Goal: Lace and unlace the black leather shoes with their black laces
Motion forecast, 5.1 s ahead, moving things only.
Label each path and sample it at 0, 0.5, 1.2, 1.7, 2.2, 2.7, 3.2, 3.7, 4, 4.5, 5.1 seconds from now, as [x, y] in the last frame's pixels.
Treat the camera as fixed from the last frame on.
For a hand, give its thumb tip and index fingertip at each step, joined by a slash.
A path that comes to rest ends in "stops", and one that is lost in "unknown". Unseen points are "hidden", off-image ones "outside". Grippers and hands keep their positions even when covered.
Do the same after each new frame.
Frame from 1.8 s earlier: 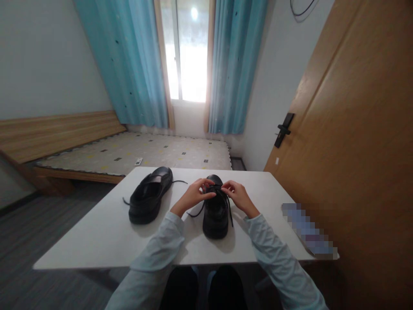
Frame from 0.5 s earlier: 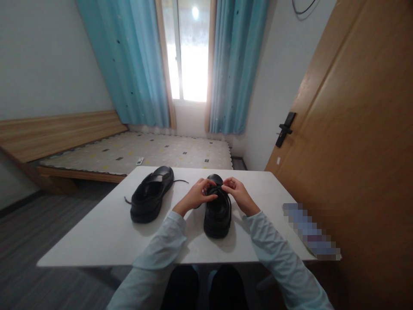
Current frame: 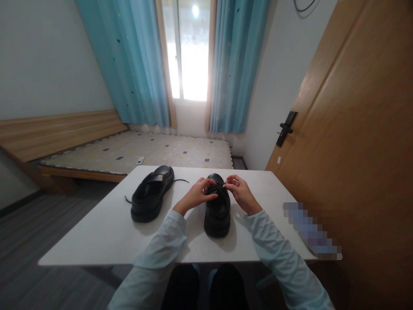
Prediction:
black shoelace: [221, 188] [221, 188] [222, 185] [228, 187] [227, 188] [231, 184] [220, 189] [216, 186] stops
left hand: [216, 196]/[216, 186] [216, 196]/[216, 186] [216, 196]/[216, 186] [215, 196]/[216, 186] [215, 196]/[216, 186] [215, 192]/[216, 186] [211, 187]/[210, 187] [211, 185]/[210, 187] [210, 183]/[209, 185] [213, 188]/[211, 184] [212, 187]/[208, 185]
right hand: [225, 186]/[228, 180] [225, 187]/[228, 178] [227, 184]/[231, 178] [234, 182]/[236, 177] [229, 190]/[231, 192] [237, 183]/[239, 185] [228, 192]/[223, 182] [220, 197]/[219, 181] stops

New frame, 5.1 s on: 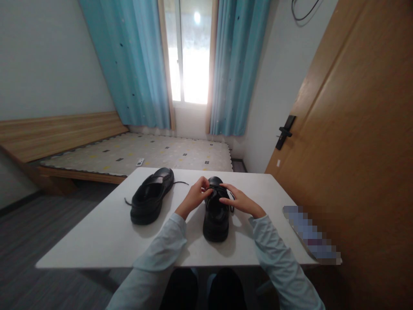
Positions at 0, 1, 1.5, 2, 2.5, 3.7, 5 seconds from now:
black shoelace: [215, 189] [212, 188] [209, 187] [209, 188] [206, 183] [219, 190] [223, 186]
left hand: [212, 190]/[208, 188] [206, 183]/[204, 180] [207, 184]/[205, 181] [205, 189]/[205, 186] [197, 182]/[197, 178] [212, 194]/[212, 186] [211, 190]/[213, 184]

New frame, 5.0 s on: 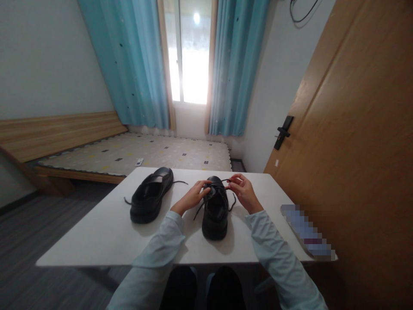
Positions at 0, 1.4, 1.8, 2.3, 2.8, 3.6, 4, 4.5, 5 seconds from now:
black shoelace: [221, 185] [228, 185] [230, 183] [233, 184] [229, 191] [216, 187] [215, 187] [215, 187] [212, 185]
right hand: [229, 184]/[233, 179] [232, 182]/[234, 185] [238, 177]/[239, 179] [243, 175]/[244, 177] [242, 191]/[233, 185] [218, 196]/[218, 183] stops

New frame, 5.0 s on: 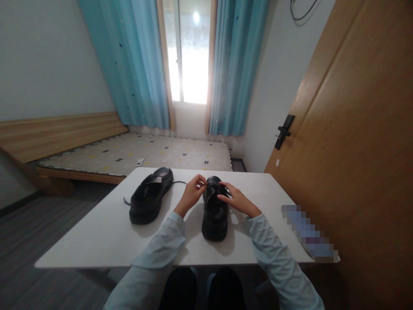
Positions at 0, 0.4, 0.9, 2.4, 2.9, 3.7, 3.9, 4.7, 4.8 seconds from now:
black shoelace: [212, 185] [210, 185] [207, 185] [202, 179] [205, 184] [208, 183] [210, 188] [210, 196] [211, 196]
left hand: [206, 186]/[206, 185] [206, 186]/[206, 184] [201, 187]/[203, 186] [194, 178]/[196, 175] [199, 183]/[202, 183] [204, 184]/[205, 186] [209, 193]/[210, 190] [205, 185]/[206, 185] [205, 186]/[207, 184]
right hand: [218, 196]/[218, 184] [218, 196]/[218, 184] [218, 196]/[218, 183] [218, 196]/[218, 183] [218, 196]/[218, 183] [218, 196]/[218, 179] [219, 196]/[215, 184] [219, 199]/[214, 190] [219, 198]/[216, 192]

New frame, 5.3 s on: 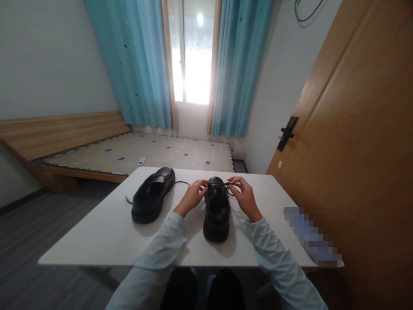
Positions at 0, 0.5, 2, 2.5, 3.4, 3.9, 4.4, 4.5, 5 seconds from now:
black shoelace: [228, 187] [235, 182] [215, 186] [210, 184] [192, 181] [189, 182] [204, 189] [204, 189] [200, 182]
left hand: [208, 188]/[210, 185] [208, 188]/[210, 185] [208, 187]/[209, 186] [205, 183]/[204, 185] [173, 167]/[174, 169] [165, 165]/[165, 170] [209, 187]/[207, 183] [209, 189]/[208, 188] [201, 179]/[201, 185]
right hand: [230, 185]/[232, 185] [245, 177]/[248, 176] [219, 197]/[219, 182] stops

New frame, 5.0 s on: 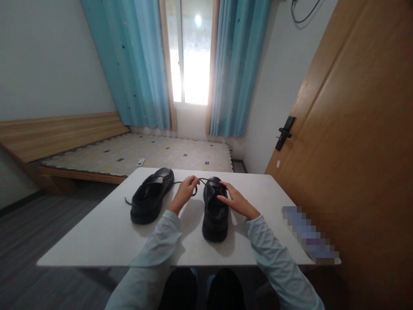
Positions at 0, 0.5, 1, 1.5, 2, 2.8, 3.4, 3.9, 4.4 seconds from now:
black shoelace: [199, 183] [186, 177] [177, 177] [169, 177] [199, 187] [177, 185] [176, 188] [175, 193] [174, 198]
left hand: [199, 179]/[200, 185] [177, 169]/[179, 174] [166, 169]/[169, 170] [156, 165]/[161, 170] [206, 190]/[204, 184] [178, 187]/[180, 187] [192, 193]/[182, 192] [191, 181]/[190, 178] [218, 195]/[217, 197]

